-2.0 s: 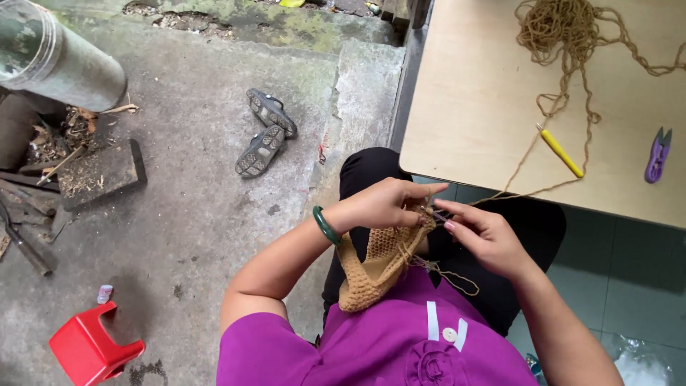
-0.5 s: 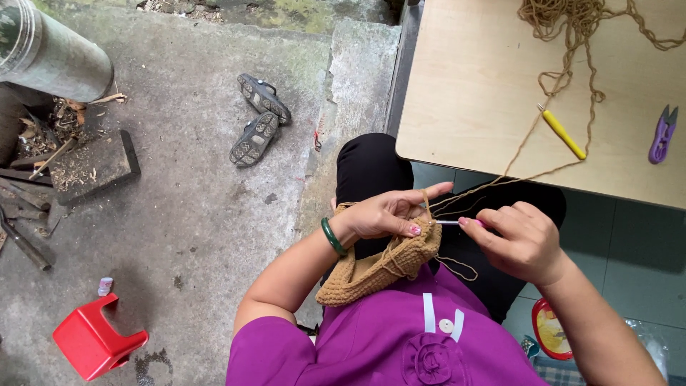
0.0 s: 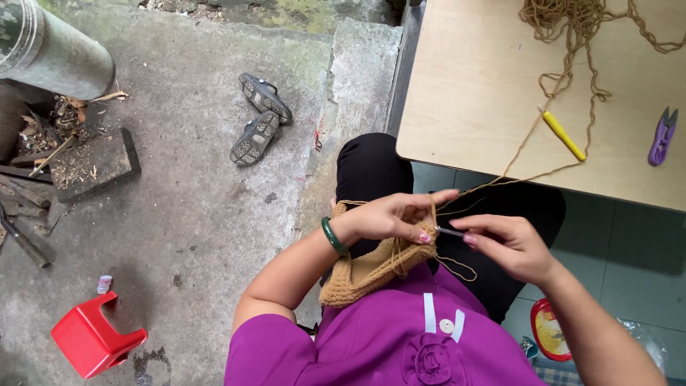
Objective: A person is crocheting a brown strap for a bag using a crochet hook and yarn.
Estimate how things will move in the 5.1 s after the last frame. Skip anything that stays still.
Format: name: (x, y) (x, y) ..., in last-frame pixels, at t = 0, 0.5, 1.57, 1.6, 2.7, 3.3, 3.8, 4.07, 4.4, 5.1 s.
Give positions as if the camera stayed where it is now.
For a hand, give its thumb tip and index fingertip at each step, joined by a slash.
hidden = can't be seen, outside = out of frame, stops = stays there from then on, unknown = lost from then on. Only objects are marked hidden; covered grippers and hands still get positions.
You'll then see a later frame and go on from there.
brown crocheted bag with strap: (377, 268) (369, 268) (368, 245) (368, 245) (382, 256) (420, 246) (399, 246) (396, 250) (390, 241) (387, 239)
pink-handled crochet hook: (461, 234) (437, 229) (427, 209) (426, 210) (454, 221) (462, 213) (459, 222) (447, 229) (443, 204) (444, 200)
left hand: (426, 241)/(447, 219) (424, 232)/(425, 227) (417, 215)/(416, 181) (417, 216)/(415, 181) (426, 223)/(431, 201) (433, 214)/(438, 150) (440, 196)/(445, 178) (428, 176)/(439, 187) (390, 182)/(389, 186) (386, 187)/(407, 192)
right hand: (467, 240)/(454, 227) (460, 241)/(438, 228) (438, 232)/(425, 212) (438, 233)/(425, 212) (462, 229)/(451, 226) (470, 219)/(464, 211) (465, 231)/(453, 205) (450, 230)/(429, 213) (452, 211)/(436, 190) (453, 204)/(437, 185)

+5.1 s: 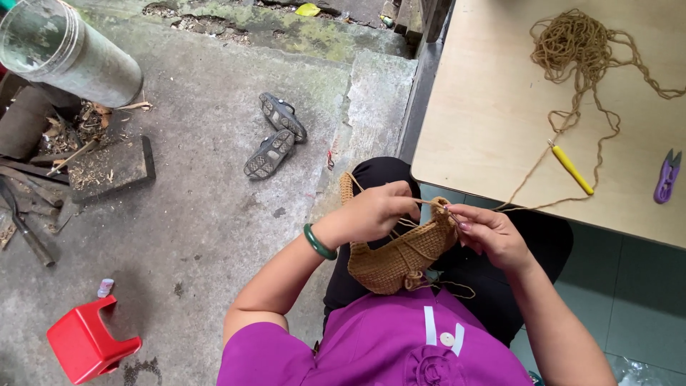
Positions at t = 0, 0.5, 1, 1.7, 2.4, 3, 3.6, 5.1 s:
brown crocheted bag with strap: (399, 257) (401, 263) (407, 267) (408, 273) (410, 275) (410, 274) (412, 269) (407, 265)
pink-handled crochet hook: (457, 222) (461, 219) (458, 225) (483, 244) (481, 247) (480, 257) (469, 243) (464, 219)
left hand: (403, 205)/(423, 210) (451, 224)/(454, 170) (453, 233)/(447, 160) (450, 253)/(457, 175) (445, 252)/(460, 179) (434, 255)/(475, 194) (454, 244)/(469, 178) (439, 205)/(442, 213)
right hand: (465, 227)/(450, 207) (467, 225)/(454, 204) (465, 230)/(459, 219) (479, 249)/(471, 245) (491, 251)/(485, 248) (493, 264)/(483, 256) (473, 247)/(462, 225) (449, 228)/(444, 215)

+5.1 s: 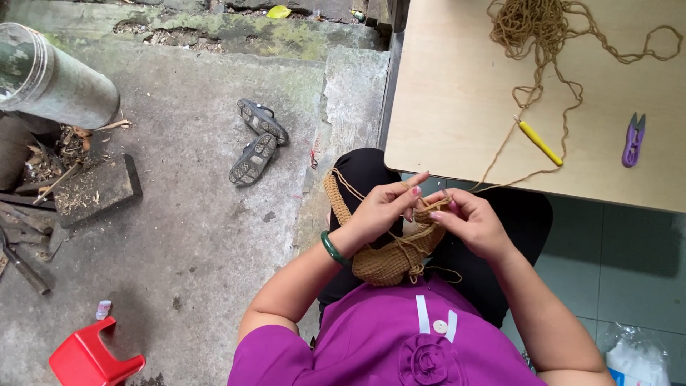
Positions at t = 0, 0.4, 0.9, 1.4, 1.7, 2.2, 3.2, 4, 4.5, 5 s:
brown crocheted bag with strap: (394, 255) (390, 257) (392, 255) (408, 240) (407, 251) (434, 223) (410, 191) (396, 229) (404, 228) (399, 209)
pink-handled crochet hook: (446, 204) (443, 209) (438, 200) (451, 211) (454, 224) (480, 203) (436, 176) (411, 164) (398, 185) (416, 185)
left hand: (419, 192)/(423, 200) (399, 172)/(399, 176) (388, 160)/(386, 164) (387, 282)/(410, 267) (398, 221)/(416, 185) (431, 209)/(440, 183) (399, 148)/(420, 148) (385, 149)/(383, 142) (392, 199)/(369, 186) (411, 229)/(407, 218)
right hand: (432, 214)/(426, 201) (432, 217)/(429, 216) (428, 211)/(426, 206) (444, 210)/(449, 200) (449, 220)/(458, 208) (450, 218)/(464, 195) (430, 185)/(437, 155) (411, 169)/(402, 154) (403, 188)/(391, 172) (420, 188)/(409, 170)

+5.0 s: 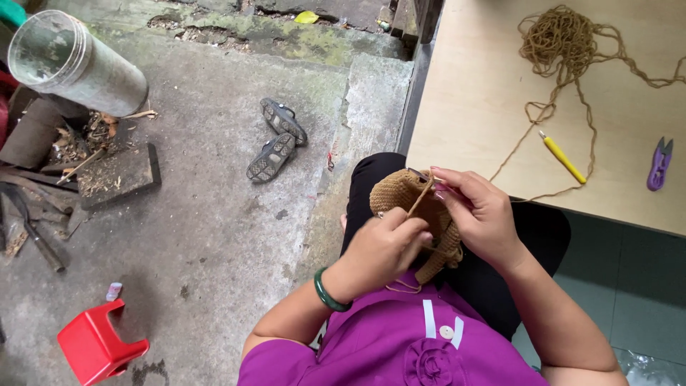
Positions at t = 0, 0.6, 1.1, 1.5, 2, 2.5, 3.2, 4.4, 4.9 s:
brown crocheted bag with strap: (416, 209) (417, 192) (443, 211) (451, 240) (444, 242) (435, 247) (430, 244) (396, 241) (393, 245)
pink-handled crochet hook: (435, 187) (452, 206) (462, 212) (479, 206) (485, 208) (490, 212) (444, 210) (449, 194) (441, 207)
left hand: (427, 229)/(423, 218) (426, 210)/(430, 166) (445, 205)/(417, 146) (453, 197)/(424, 113) (452, 198)/(436, 117) (445, 208)/(452, 131) (423, 216)/(444, 148) (425, 207)/(431, 155) (426, 215)/(431, 141)
right hand: (438, 190)/(430, 172) (451, 216)/(458, 190) (468, 219)/(479, 198) (484, 212)/(486, 200) (487, 215)/(489, 204) (506, 221)/(488, 213) (453, 211)/(437, 190) (451, 197)/(449, 189) (456, 216)/(443, 205)

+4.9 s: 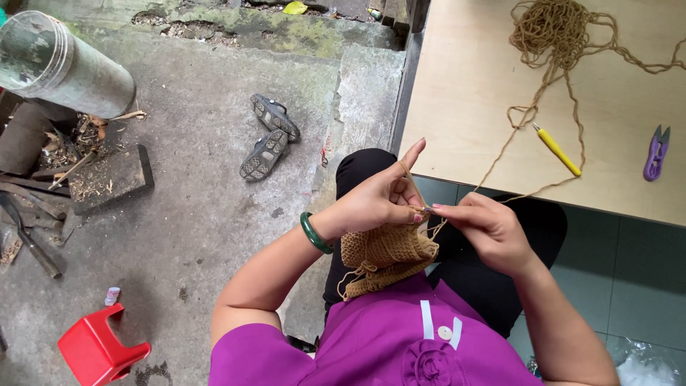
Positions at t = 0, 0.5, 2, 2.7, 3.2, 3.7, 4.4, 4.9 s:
brown crocheted bag with strap: (388, 251) (398, 259) (386, 240) (386, 232) (387, 231) (385, 234) (389, 242) (395, 246)
pink-handled crochet hook: (435, 210) (441, 220) (419, 191) (425, 183) (422, 183) (423, 185) (452, 204) (448, 212)
left hand: (421, 219)/(423, 142) (424, 223)/(432, 159) (395, 203)/(401, 157) (389, 178)/(411, 162) (411, 187)/(427, 149) (409, 194)/(423, 138) (411, 200)/(421, 150) (404, 201)/(412, 162)
right hand: (451, 218)/(437, 209) (467, 235)/(445, 222) (419, 201)/(415, 204) (427, 187)/(423, 165) (427, 187)/(426, 166) (431, 195)/(422, 182) (458, 205)/(426, 195) (447, 217)/(421, 199)

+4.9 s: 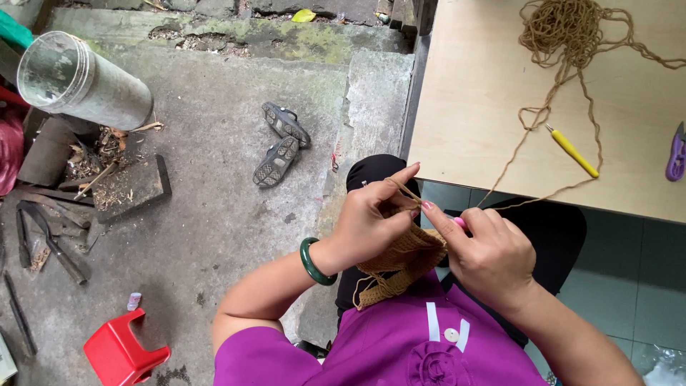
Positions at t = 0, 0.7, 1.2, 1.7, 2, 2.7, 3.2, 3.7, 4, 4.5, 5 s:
brown crocheted bag with strap: (402, 255) (405, 249) (408, 274) (407, 261) (404, 261) (405, 261) (414, 257) (415, 258) (405, 260) (413, 263) (409, 258)
pink-handled crochet hook: (454, 221) (446, 221) (444, 223) (433, 214) (430, 213) (454, 227) (451, 226) (431, 218) (432, 215) (461, 222) (460, 213)
left hand: (410, 210)/(418, 172) (412, 207)/(404, 174) (421, 220)/(423, 202) (417, 219)/(411, 169) (412, 220)/(412, 170) (414, 219)/(411, 170) (419, 216)/(407, 181) (423, 219)/(421, 203) (416, 219)/(395, 164) (415, 208)/(430, 201) (435, 224)/(436, 210)
right hand: (454, 226)/(427, 208) (446, 223)/(422, 204) (445, 224)/(422, 206) (436, 219)/(428, 203) (440, 219)/(429, 207) (460, 231)/(432, 217) (452, 230)/(430, 212) (437, 222)/(430, 213) (437, 220)/(427, 212) (470, 226)/(439, 209) (469, 221)/(451, 203)

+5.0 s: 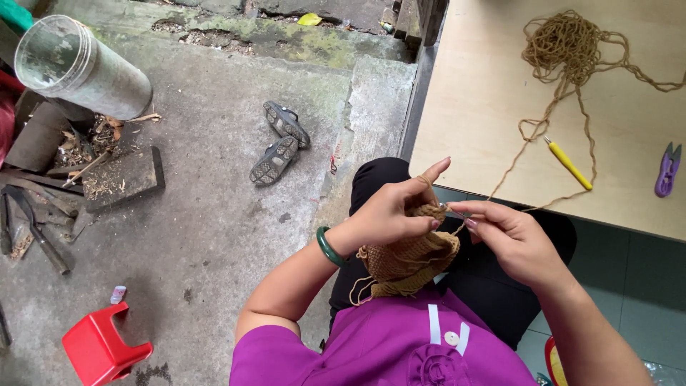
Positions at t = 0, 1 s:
left hand: (437, 223)/(438, 209) (441, 213)/(451, 161)
right hand: (469, 223)/(452, 204) (454, 220)/(450, 193)

